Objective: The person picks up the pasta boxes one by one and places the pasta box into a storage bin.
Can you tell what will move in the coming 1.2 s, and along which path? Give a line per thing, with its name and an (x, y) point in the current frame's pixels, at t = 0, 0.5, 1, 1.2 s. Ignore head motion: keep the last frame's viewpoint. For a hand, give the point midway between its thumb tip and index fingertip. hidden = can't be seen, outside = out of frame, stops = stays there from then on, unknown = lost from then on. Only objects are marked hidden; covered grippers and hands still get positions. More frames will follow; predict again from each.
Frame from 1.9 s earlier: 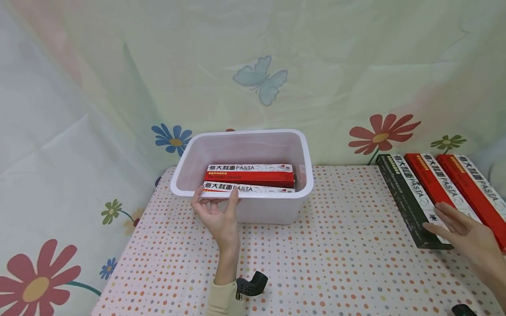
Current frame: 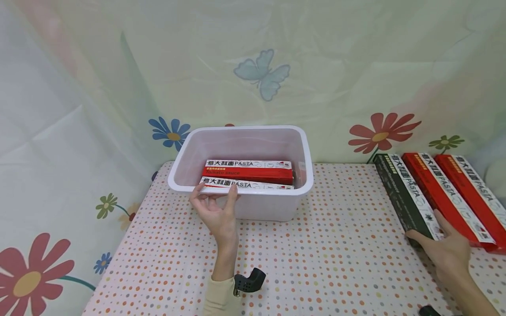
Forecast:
black and white pasta box: (407, 197) (400, 199) (352, 147) hidden
right hand: (439, 222) (441, 223) (395, 167) unknown

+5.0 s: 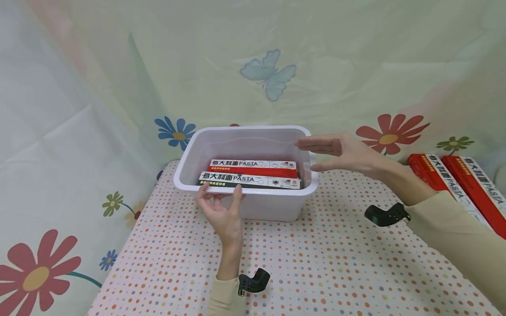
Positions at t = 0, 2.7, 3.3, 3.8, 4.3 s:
red and white pasta box: (444, 183) (444, 183) (447, 202) (445, 202) (426, 198)
right hand: (316, 156) (488, 225) (480, 230) (483, 229) (472, 222)

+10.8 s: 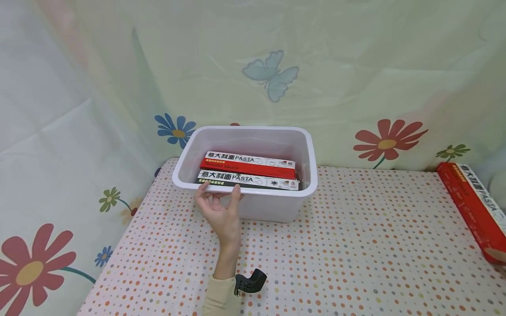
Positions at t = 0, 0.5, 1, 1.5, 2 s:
red and white pasta box: hidden hidden hidden (391, 174) (282, 149)

